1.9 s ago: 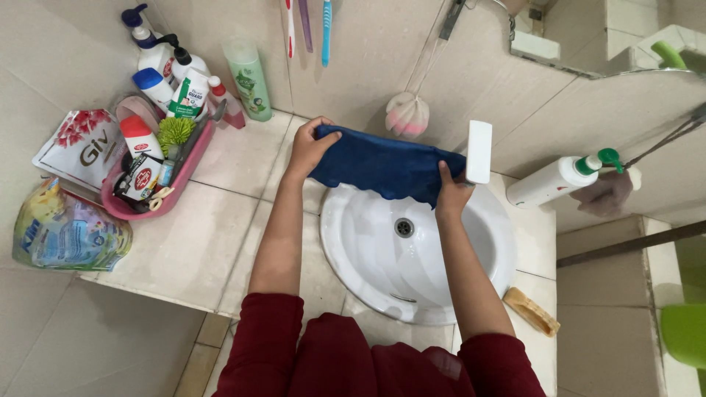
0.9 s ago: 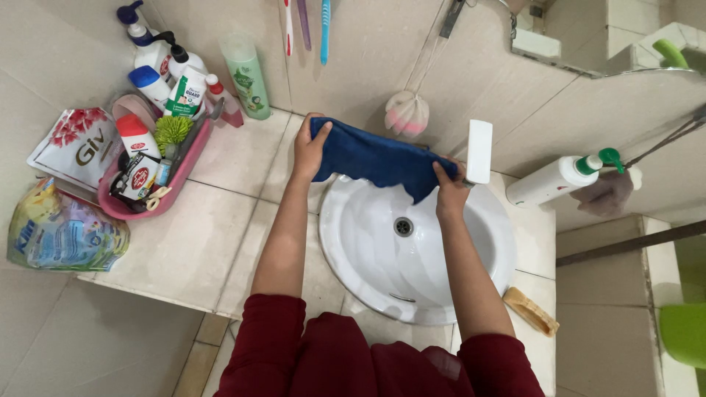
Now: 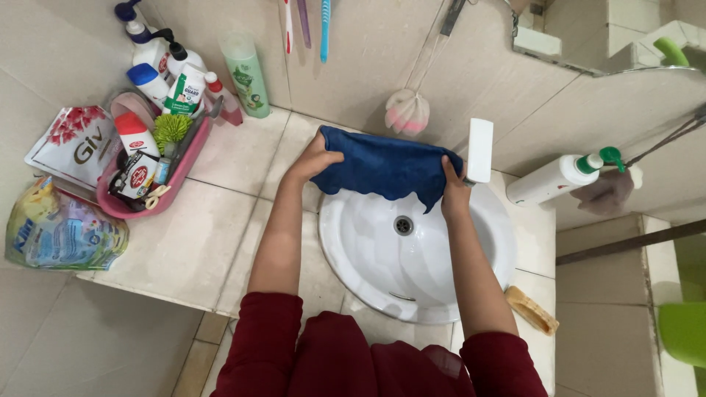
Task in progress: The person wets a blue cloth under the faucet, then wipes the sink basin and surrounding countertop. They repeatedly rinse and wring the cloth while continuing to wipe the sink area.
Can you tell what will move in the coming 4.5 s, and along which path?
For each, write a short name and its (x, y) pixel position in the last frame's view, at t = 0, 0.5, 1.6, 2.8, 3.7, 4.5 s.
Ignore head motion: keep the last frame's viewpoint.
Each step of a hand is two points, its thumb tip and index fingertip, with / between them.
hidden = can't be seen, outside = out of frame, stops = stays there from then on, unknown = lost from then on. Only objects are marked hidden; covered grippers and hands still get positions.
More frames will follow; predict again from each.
left hand: (349, 158)/(339, 136) (337, 148)/(334, 132) (331, 157)/(349, 146) (371, 156)/(365, 149) (395, 155)/(394, 150) (399, 162)/(391, 147)
right hand: (444, 153)/(449, 146) (428, 183)/(439, 164) (444, 173)/(439, 157) (418, 167)/(425, 159) (401, 161)/(404, 155) (412, 170)/(394, 155)

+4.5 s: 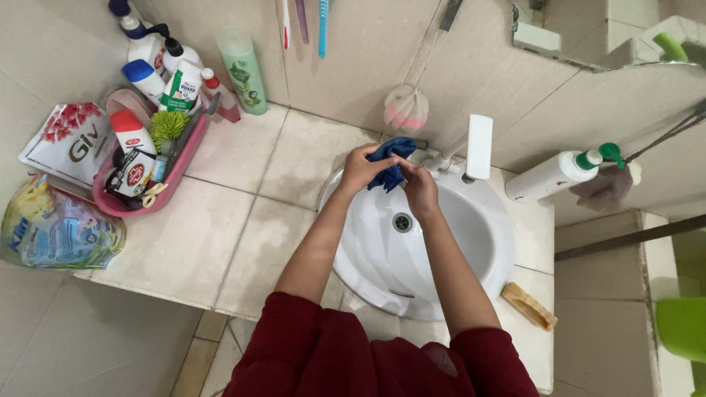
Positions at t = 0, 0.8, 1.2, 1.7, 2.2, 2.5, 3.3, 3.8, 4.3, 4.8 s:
blue cloth: (392, 162) (389, 168) (388, 169) (381, 169) (377, 161) (383, 167) (390, 161) (361, 171) (347, 190) (339, 200)
left hand: (398, 160)/(391, 145) (390, 162)/(394, 148) (376, 158)/(377, 157) (369, 155)/(374, 147) (379, 179)/(379, 155) (384, 192)/(386, 168) (392, 177)/(396, 155) (363, 184)/(362, 163) (349, 208)/(346, 187) (336, 214)/(338, 193)
right hand: (412, 168)/(394, 153) (399, 158)/(409, 149) (400, 156)/(407, 155) (392, 167)/(386, 155) (383, 171)/(382, 153) (390, 182)/(390, 164) (402, 169)/(399, 151) (370, 178)/(363, 161) (357, 196)/(346, 182) (350, 200)/(338, 191)

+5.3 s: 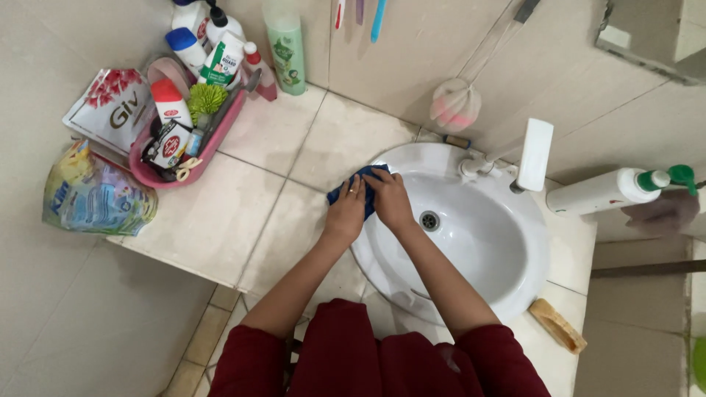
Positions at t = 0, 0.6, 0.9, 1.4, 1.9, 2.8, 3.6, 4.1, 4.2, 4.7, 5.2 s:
blue cloth: (363, 185) (352, 236) (349, 224) (350, 236) (357, 261) (364, 274) (379, 286) (396, 295) (399, 298) (431, 311) (461, 308)
left hand: (361, 202)/(362, 181) (353, 251)/(355, 228) (357, 242)/(355, 218) (349, 242)/(355, 225) (356, 272)/(363, 258) (361, 275)/(372, 261) (370, 295)/(385, 281) (389, 301)/(398, 287) (392, 305)/(402, 292) (427, 318)/(436, 306) (454, 315)/(465, 304)
right hand: (375, 186)/(362, 176) (363, 237)/(355, 225) (362, 231)/(354, 217) (357, 243)/(357, 225) (364, 282)/(365, 258) (379, 280)/(374, 259) (401, 300)/(389, 279) (416, 307)/(404, 288) (420, 313)/(407, 294) (453, 326)/(442, 303) (481, 325)/(472, 300)

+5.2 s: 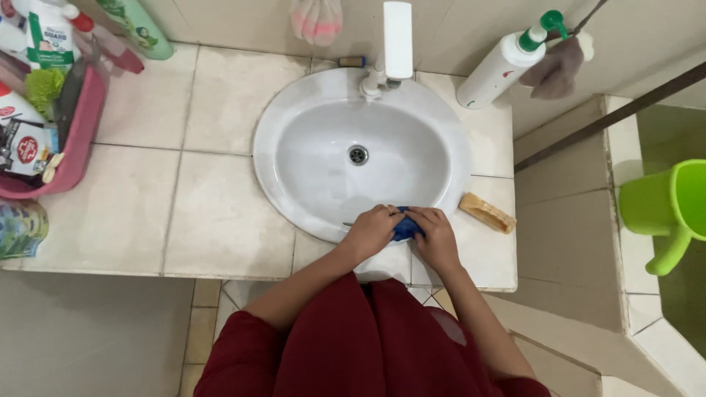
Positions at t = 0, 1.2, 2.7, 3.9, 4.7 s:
blue cloth: (403, 225) (435, 225) (436, 231) stops
tan scrub brush: (488, 213) (488, 213) (489, 212) (502, 116) (494, 117)
left hand: (392, 233)/(401, 219) (422, 234)/(437, 221) (484, 218)/(482, 206) (492, 117)/(497, 114) (479, 142)/(487, 130)
right hand: (420, 233)/(405, 213) (451, 240)/(443, 217) (496, 232)/(503, 212) (516, 117)/(514, 108) (489, 161)/(489, 141)

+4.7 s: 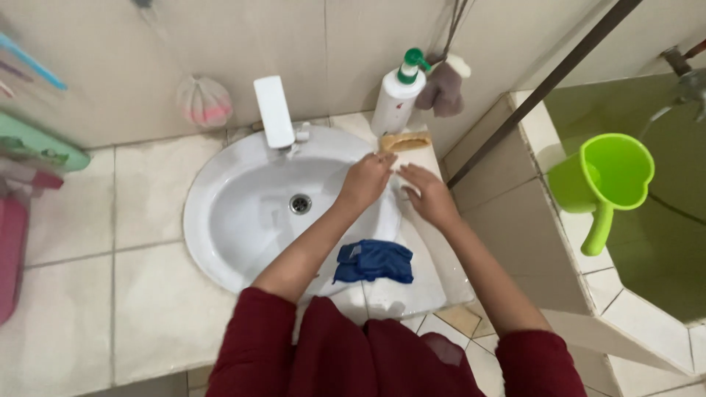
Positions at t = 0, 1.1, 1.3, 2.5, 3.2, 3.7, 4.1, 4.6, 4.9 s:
blue cloth: (374, 262) (381, 238) (377, 253) (377, 176) (366, 159) (370, 175) (356, 159) (337, 138) (338, 146)
left hand: (391, 173)/(395, 159) (377, 239)/(380, 221) (375, 258)/(379, 239) (376, 183)/(385, 164) (368, 164)/(378, 147) (370, 191)/(380, 172) (364, 171)/(367, 153) (350, 148)/(346, 131) (349, 161)/(345, 143)
right hand: (403, 188)/(396, 170) (385, 237)/(378, 227) (388, 255)/(379, 245) (394, 183)/(385, 169) (380, 178)/(376, 153) (377, 199)/(376, 177) (366, 176)/(365, 157) (351, 150)/(348, 134) (351, 165)/(345, 145)

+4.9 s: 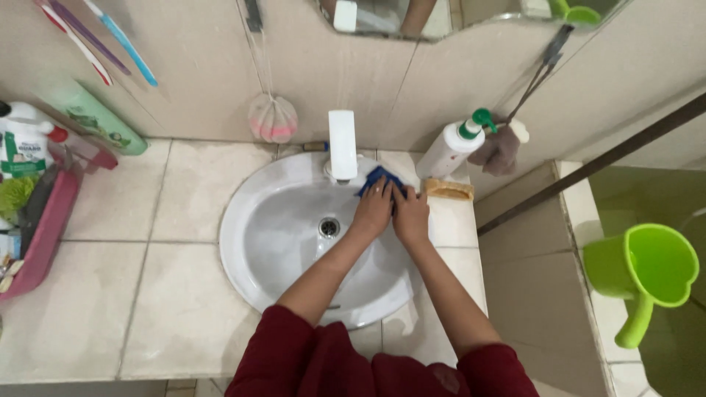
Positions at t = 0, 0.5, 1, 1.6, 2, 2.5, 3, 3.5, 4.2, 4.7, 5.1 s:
blue cloth: (384, 183) (373, 164) (370, 162) (385, 182) (412, 225) (418, 234) (417, 242) (410, 281) (401, 295) (400, 295) (418, 289)
left hand: (392, 199)/(391, 181) (381, 178)/(378, 160) (377, 178)/(371, 160) (391, 198)/(395, 179) (403, 244)/(420, 220) (411, 242)/(425, 228) (410, 256)/(424, 236) (411, 298)/(413, 274) (400, 313)/(401, 286) (397, 314)/(403, 288) (420, 306)/(422, 273)
right hand: (395, 205)/(393, 184) (388, 187)/(380, 165) (383, 183)/(373, 165) (402, 204)/(396, 183) (424, 243)/(420, 223) (429, 251)/(425, 231) (431, 260)/(426, 241) (425, 296)/(413, 278) (417, 304)/(403, 288) (416, 307)/(405, 291) (428, 291)/(423, 272)

